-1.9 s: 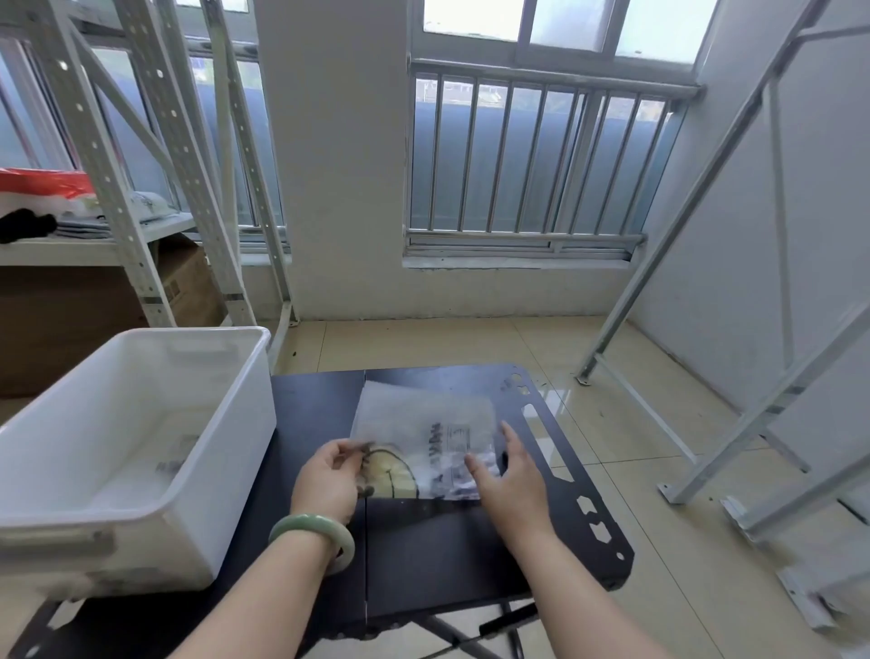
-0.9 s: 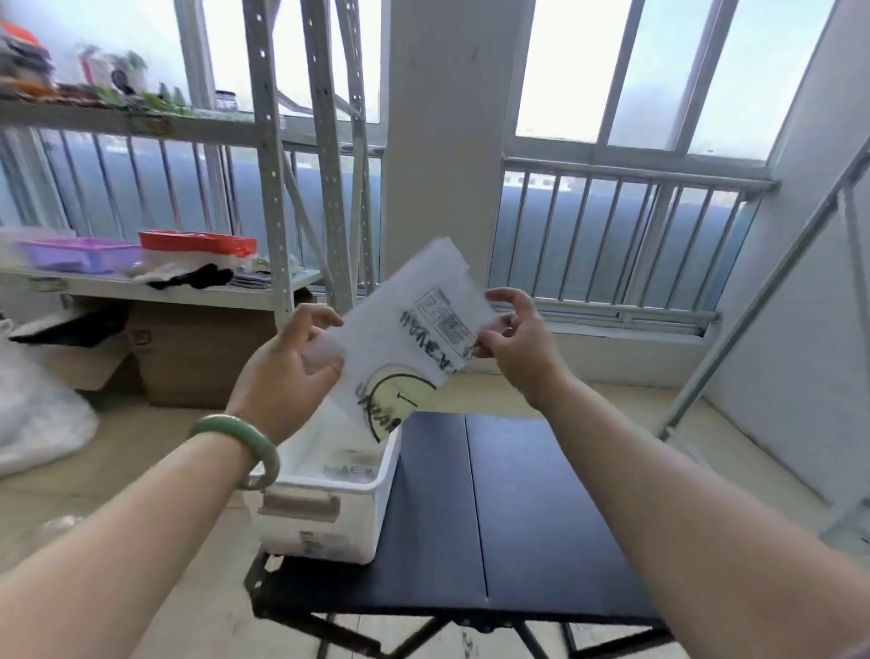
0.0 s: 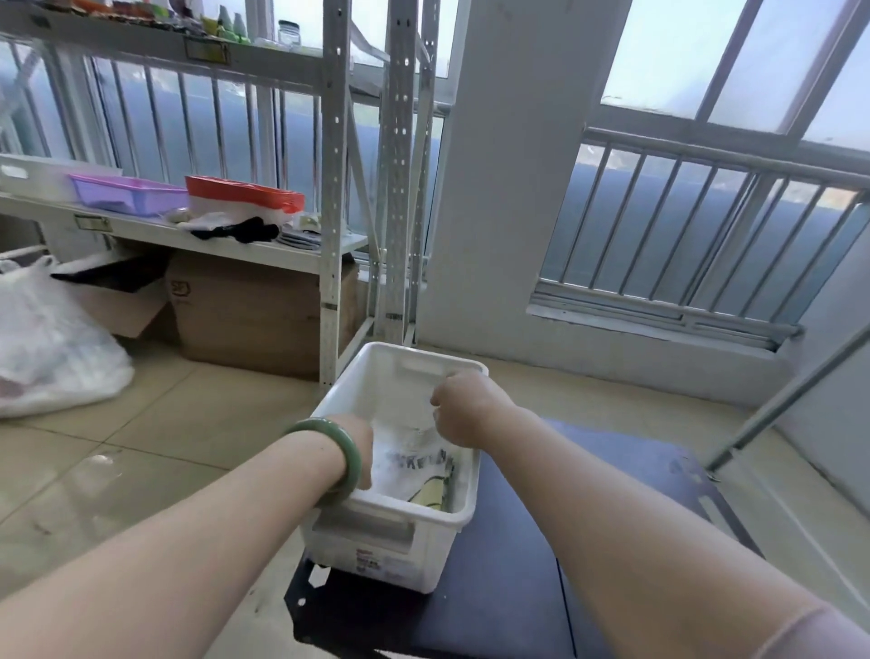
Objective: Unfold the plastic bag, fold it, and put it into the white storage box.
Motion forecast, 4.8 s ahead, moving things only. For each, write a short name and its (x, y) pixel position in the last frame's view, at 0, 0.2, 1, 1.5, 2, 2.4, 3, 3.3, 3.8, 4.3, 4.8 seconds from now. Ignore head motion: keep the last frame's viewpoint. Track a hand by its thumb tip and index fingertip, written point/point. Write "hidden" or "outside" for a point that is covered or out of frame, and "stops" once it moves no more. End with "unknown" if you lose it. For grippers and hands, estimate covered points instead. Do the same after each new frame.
left hand: (365, 476)/(363, 455) (366, 452)/(362, 449) (840, 493)/(831, 488) outside outside outside outside outside outside outside outside
right hand: (446, 406)/(447, 416) (437, 400)/(432, 394) outside unknown

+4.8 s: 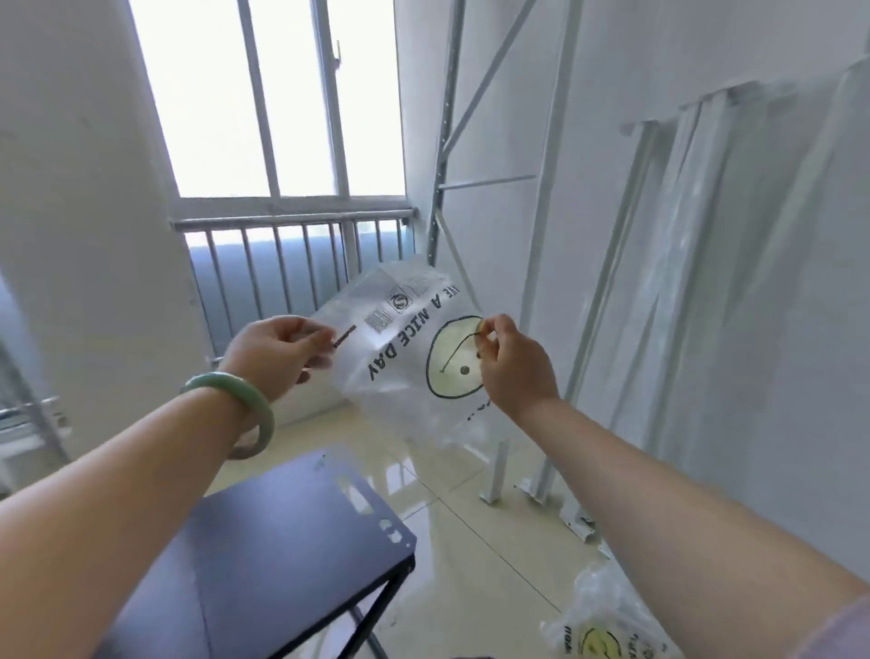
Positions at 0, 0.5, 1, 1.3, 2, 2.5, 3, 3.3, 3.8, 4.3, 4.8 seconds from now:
smiley-face plastic bag: (419, 353) (140, 449) (106, 511) (136, 520) (203, 436) (168, 482) (112, 471) (101, 483) (51, 455) (12, 396) (54, 451)
left hand: (332, 332)/(334, 339) (129, 310)/(139, 311) (157, 376)/(136, 339) (124, 413)/(109, 411) (30, 471)/(23, 441) (163, 392)/(137, 336) (45, 356)/(44, 364) outside (71, 281)/(50, 270) outside outside
right hand: (483, 332)/(482, 332) (196, 346)/(180, 260) (149, 363)/(167, 368) (155, 370)/(175, 377) (279, 326)/(274, 337) (157, 361)/(171, 372) (205, 404)/(224, 401) (207, 366)/(223, 362) (104, 276)/(129, 247) (155, 387)/(183, 346) (215, 330)/(211, 330)

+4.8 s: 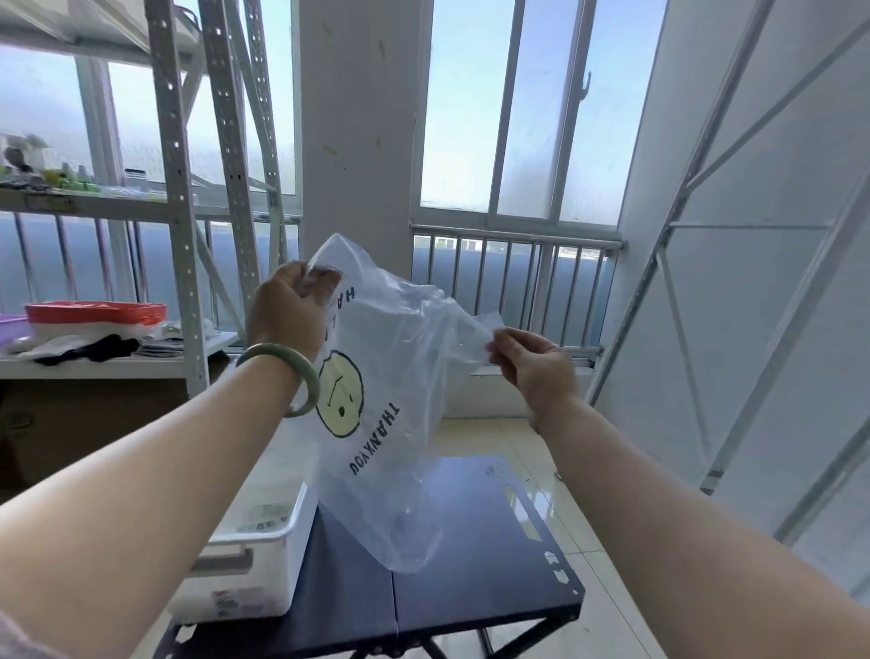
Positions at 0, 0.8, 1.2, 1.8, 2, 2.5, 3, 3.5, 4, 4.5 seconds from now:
smiley-face plastic bag: (374, 394) (393, 391) (397, 379) (440, 368) (439, 370) (386, 390) (403, 454) (448, 438) (449, 523) (435, 519)
left hand: (335, 262)/(325, 288) (266, 294)/(268, 311) (275, 287)/(280, 297) (333, 379)/(337, 386) (323, 361)/(323, 371) (277, 361)/(278, 371) (295, 424)/(309, 396) (346, 434)/(367, 413) (351, 535)/(364, 519) (394, 544)/(388, 513)
right hand: (496, 335)/(494, 334) (583, 310)/(580, 320) (463, 373)/(468, 375) (511, 355)/(513, 366) (512, 353)/(512, 365) (505, 447)/(493, 413) (559, 448)/(550, 426) (599, 441)/(581, 427) (570, 514)/(565, 499) (396, 539)/(400, 515)

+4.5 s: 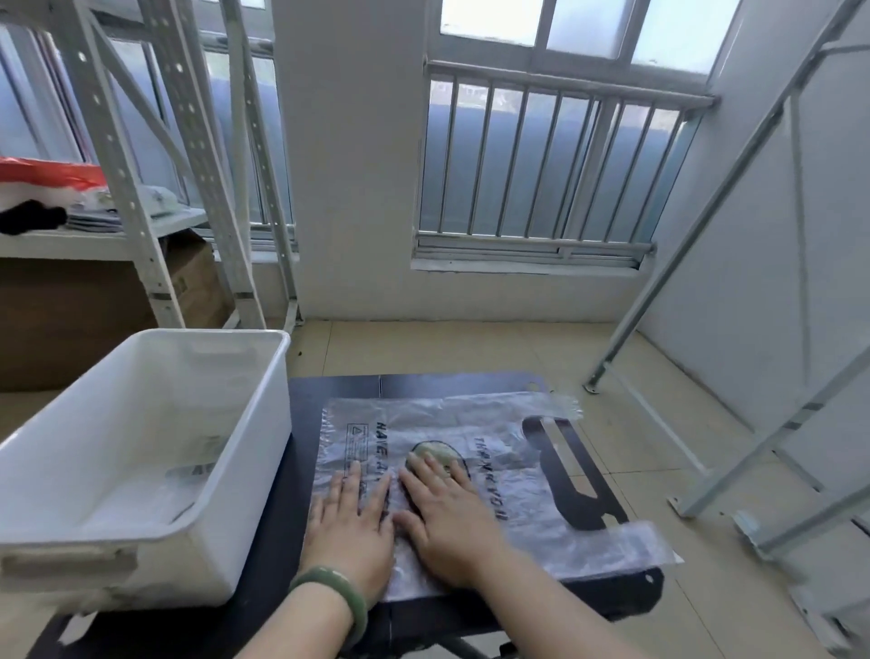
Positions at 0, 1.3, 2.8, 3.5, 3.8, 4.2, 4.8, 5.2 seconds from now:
smiley-face plastic bag: (455, 482) (455, 482) (466, 516) (481, 508) (480, 529) (488, 466) (469, 465) (474, 485)
left hand: (390, 500)/(383, 455) (394, 511)/(380, 465) (427, 507)/(358, 431) (376, 438)/(350, 390) (390, 443)/(389, 424) (388, 394)/(379, 389) (379, 497)/(388, 495) (432, 482)/(427, 441)
right hand: (389, 506)/(400, 458) (467, 485)/(475, 444) (531, 474)/(542, 415) (563, 450)/(563, 400) (562, 448)/(556, 417) (589, 387)/(584, 383) (550, 486)/(555, 489) (513, 468)/(525, 435)

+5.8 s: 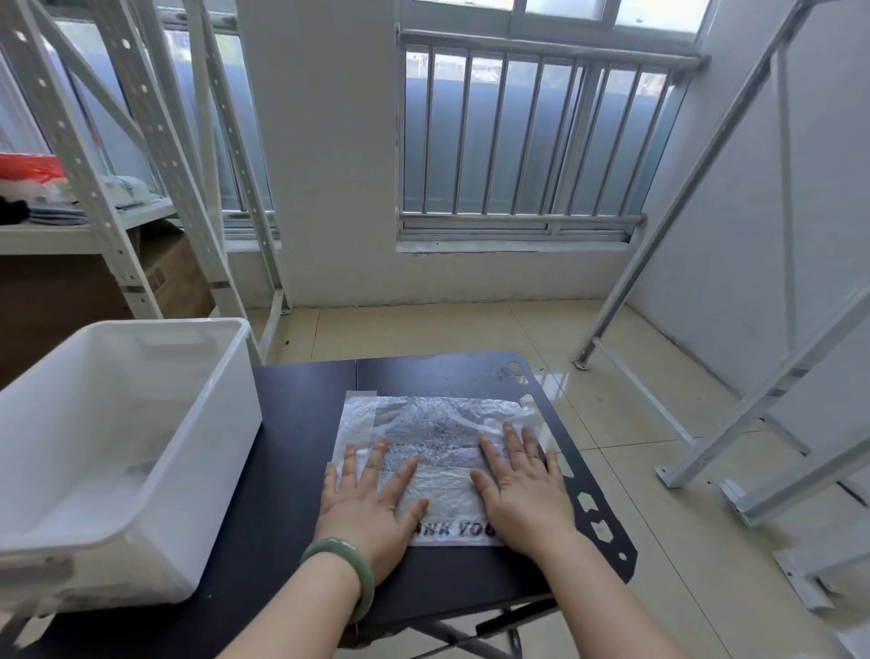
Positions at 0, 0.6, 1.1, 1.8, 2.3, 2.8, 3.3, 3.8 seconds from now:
smiley-face plastic bag: (442, 465) (431, 462) (451, 462) (459, 448) (423, 452) (407, 461) (410, 468) (410, 468)
left hand: (426, 502)/(419, 441) (460, 553)/(483, 539) (435, 534)/(438, 525) (432, 501)/(448, 491) (350, 456)/(362, 461) (342, 479)/(332, 411) (386, 488)/(387, 440) (388, 495)/(375, 446)
right hand: (475, 464)/(484, 422) (516, 463)/(507, 437) (480, 481)/(483, 443) (440, 508)/(447, 512) (531, 421)/(489, 408) (486, 454)/(511, 403) (383, 476)/(390, 433) (441, 457)/(463, 418)

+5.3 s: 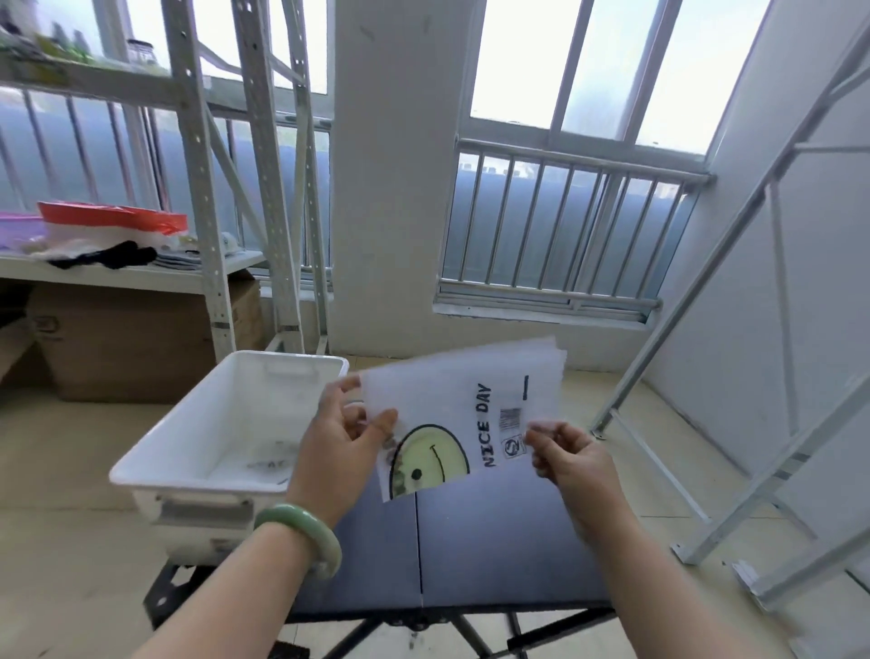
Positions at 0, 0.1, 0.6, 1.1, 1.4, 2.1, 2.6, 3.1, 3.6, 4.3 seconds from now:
smiley-face plastic bag: (462, 414) (420, 380) (251, 372) (252, 440) (251, 448) (251, 448) hidden hidden hidden hidden
left hand: (393, 407)/(373, 376) (350, 381)/(323, 324) (204, 412)/(230, 400) (205, 453)/(225, 459) (195, 431)/(215, 427) (432, 404)/(438, 384) (783, 538)/(770, 506) outside outside outside
right hand: (524, 434)/(524, 429) (506, 395)/(509, 372) (348, 321)/(331, 316) (282, 405)/(304, 418) (293, 395)/(296, 377) (564, 415)/(564, 371) outside outside outside outside

